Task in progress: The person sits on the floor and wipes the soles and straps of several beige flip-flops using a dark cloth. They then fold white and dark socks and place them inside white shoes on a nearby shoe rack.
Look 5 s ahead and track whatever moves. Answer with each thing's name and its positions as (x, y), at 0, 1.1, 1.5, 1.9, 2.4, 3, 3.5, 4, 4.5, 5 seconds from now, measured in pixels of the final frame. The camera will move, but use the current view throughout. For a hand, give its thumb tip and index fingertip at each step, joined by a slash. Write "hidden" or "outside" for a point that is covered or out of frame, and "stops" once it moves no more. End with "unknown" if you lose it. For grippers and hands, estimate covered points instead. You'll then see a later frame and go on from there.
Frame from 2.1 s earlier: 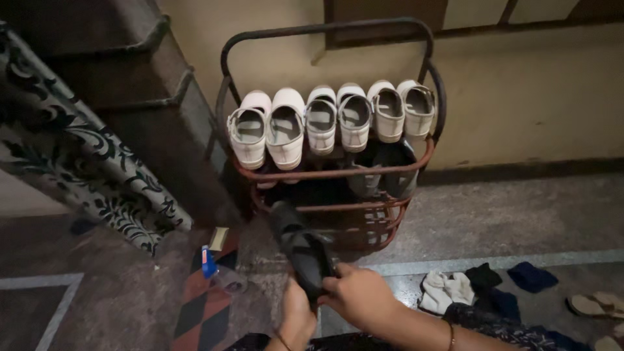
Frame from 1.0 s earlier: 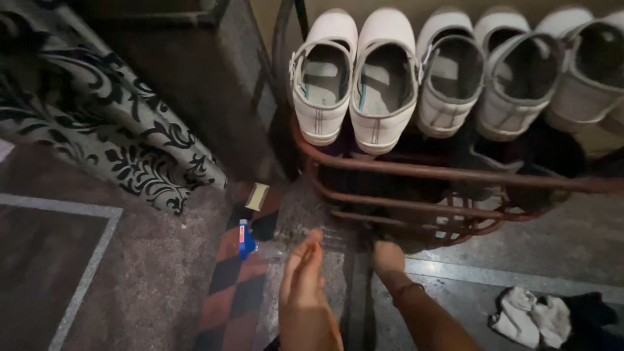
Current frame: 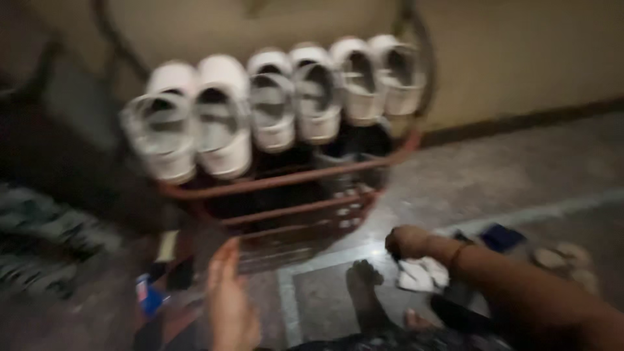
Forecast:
dark purple cloth: hidden (557, 341) (562, 332) (559, 271) (390, 290) (303, 288) (280, 278) (310, 252) (310, 247) (303, 213)
beige flip-flop: hidden (609, 342) (609, 330) (584, 237) (347, 210) (279, 254) (268, 230) (282, 234) (285, 242) (299, 240)
right hand: (395, 254)/(392, 253) (565, 328)/(589, 314) (576, 323)/(588, 313) (568, 274)/(577, 244) (402, 293)/(368, 241) (314, 288)/(311, 259) (295, 349)/(270, 315) (307, 332)/(300, 278) (310, 325)/(288, 277) (314, 293)/(296, 254)

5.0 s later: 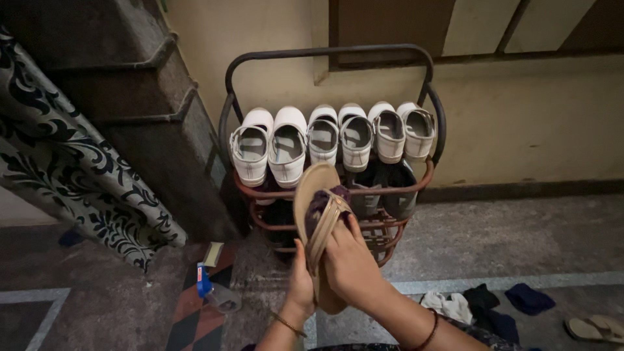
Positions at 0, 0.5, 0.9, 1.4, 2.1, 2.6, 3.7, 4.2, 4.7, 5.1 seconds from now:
dark purple cloth: (329, 203) (307, 250) (374, 202) (371, 203) (377, 209) (365, 211) (370, 210) (371, 205) (362, 238) (352, 289)
beige flip-flop: (322, 230) (277, 211) (344, 253) (346, 266) (347, 267) (334, 256) (346, 276) (345, 273) (325, 249) (292, 227)
left hand: (296, 242)/(328, 234) (255, 226)/(294, 214) (312, 243)/(340, 248) (321, 251)/(346, 262) (321, 254)/(345, 264) (304, 246)/(338, 254) (323, 257)/(348, 270) (323, 255)/(346, 269) (294, 241)/(328, 251) (265, 240)/(294, 232)
right hand: (327, 259)/(320, 230) (339, 277)/(313, 268) (384, 218)/(373, 194) (375, 221)/(358, 214) (381, 216)/(376, 207) (371, 216)/(369, 210) (370, 218)/(363, 210) (372, 219)/(366, 211) (352, 238)/(349, 227) (334, 258)/(335, 259)

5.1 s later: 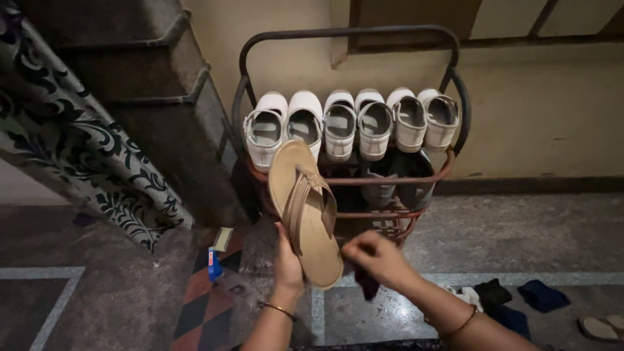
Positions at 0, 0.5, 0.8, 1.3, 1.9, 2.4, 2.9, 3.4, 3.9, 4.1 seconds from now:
dark purple cloth: (367, 279) (362, 288) (373, 314) (385, 305) (344, 263) (364, 265) (512, 258) outside outside outside
beige flip-flop: (305, 214) (308, 235) (313, 285) (349, 264) (349, 242) hidden hidden hidden (359, 239) (359, 239)
left hand: (278, 226)/(307, 218) (254, 228)/(264, 215) (260, 220)/(264, 219) (258, 224)/(270, 219) (275, 234)/(292, 237) (287, 229)/(301, 231) (312, 222)/(308, 220) (306, 211)/(311, 224) unknown
right hand: (348, 247)/(349, 248) (341, 276)/(339, 267) (350, 302)/(352, 298) (365, 287)/(374, 292) (341, 244)/(348, 247) (354, 256)/(355, 249) (495, 240)/(491, 227) outside outside outside

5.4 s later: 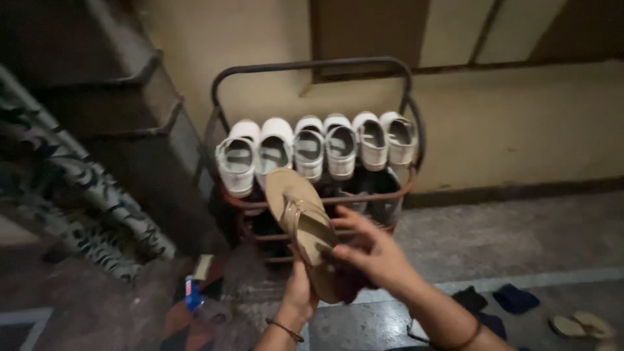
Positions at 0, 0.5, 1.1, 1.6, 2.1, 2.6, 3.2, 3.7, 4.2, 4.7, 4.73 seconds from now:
dark purple cloth: (351, 278) (305, 254) (325, 206) (336, 199) (311, 264) (326, 233) (367, 209) (363, 204) (356, 221) (364, 206) (361, 207)
beige flip-flop: (305, 232) (291, 225) (319, 236) (323, 240) (278, 219) (311, 229) (335, 264) (339, 279) (323, 255) (342, 283) (342, 284)
left hand: (294, 248)/(324, 241) (278, 246)/(317, 242) (305, 252)/(329, 245) (308, 256)/(333, 250) (267, 241)/(299, 233) (296, 249)/(319, 238) (313, 261)/(336, 266) (321, 268)/(342, 279) (310, 264)/(330, 268) (328, 274)/(348, 283) (326, 273)/(348, 283)
right hand: (342, 249)/(339, 223) (316, 287)/(302, 262) (322, 253)/(318, 226) (330, 247)/(322, 221) (323, 301)/(293, 264) (329, 272)/(315, 238) (378, 224)/(367, 205) (367, 223)/(357, 218) (353, 248)/(347, 233) (375, 226)/(365, 212) (375, 226)/(365, 213)

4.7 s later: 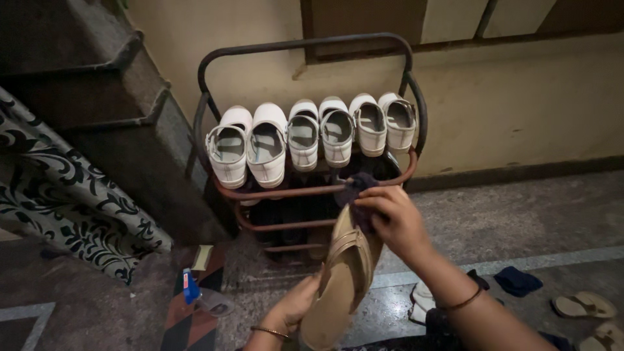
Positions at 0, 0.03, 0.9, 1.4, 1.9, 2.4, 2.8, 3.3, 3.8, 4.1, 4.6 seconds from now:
dark purple cloth: (360, 196) (358, 197) (355, 210) (355, 246) (363, 203) (355, 200) (343, 246) (351, 206) (352, 225) (329, 251) (319, 193)
beige flip-flop: (340, 275) (340, 276) (337, 282) (326, 257) (338, 273) (335, 277) (315, 250) (338, 284) (324, 254) (301, 232) (320, 241)
left hand: (326, 266)/(346, 274) (324, 265)/(346, 274) (323, 264)/(344, 274) (309, 258)/(332, 267) (323, 263)/(344, 277) (320, 264)/(339, 274) (297, 253)/(319, 255) (323, 264)/(342, 277) (304, 252)/(330, 264) (280, 239)/(311, 235) (308, 252)/(327, 244)
right hand: (373, 216)/(361, 202) (372, 216)/(361, 203) (372, 225)/(357, 219) (349, 245)/(346, 231) (375, 216)/(362, 205) (372, 217)/(355, 210) (344, 248)/(337, 229) (364, 227)/(348, 217) (355, 230)/(350, 213) (343, 257)/(332, 234) (321, 235)/(311, 204)

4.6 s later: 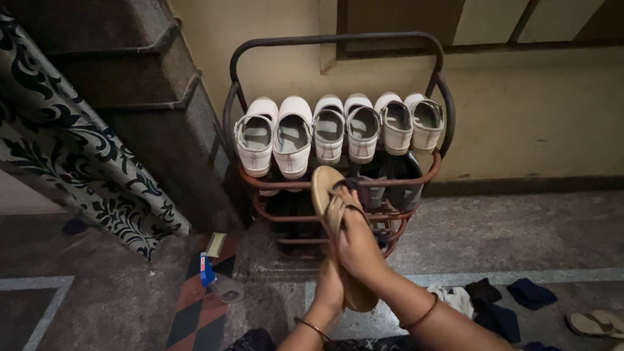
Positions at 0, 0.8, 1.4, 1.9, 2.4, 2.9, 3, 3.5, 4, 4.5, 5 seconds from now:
dark purple cloth: (345, 186) (315, 198) (344, 187) (313, 253) (369, 206) (368, 194) (371, 194) (367, 267) (350, 302) (400, 319) (391, 288)
beige flip-flop: (339, 234) (334, 226) (340, 234) (286, 204) (312, 225) (350, 266) (350, 265) (306, 222) (297, 225) (350, 296) (373, 252)
left hand: (327, 244)/(346, 238) (322, 247)/(338, 243) (333, 253)/(342, 243) (274, 222)/(308, 217) (292, 231)/(330, 238) (332, 255)/(356, 270) (332, 254)/(356, 267) (289, 234)/(321, 234) (269, 236)/(287, 223) (241, 224)/(246, 223) (252, 227)/(255, 222)
right hand: (344, 227)/(336, 196) (336, 243)/(318, 210) (340, 224)/(338, 198) (328, 284)/(304, 248) (391, 226)/(369, 202) (381, 212)/(368, 191) (383, 214)/(372, 188) (372, 247)/(356, 237) (332, 274)/(328, 278) (374, 300)/(383, 308) (383, 260)/(380, 272)

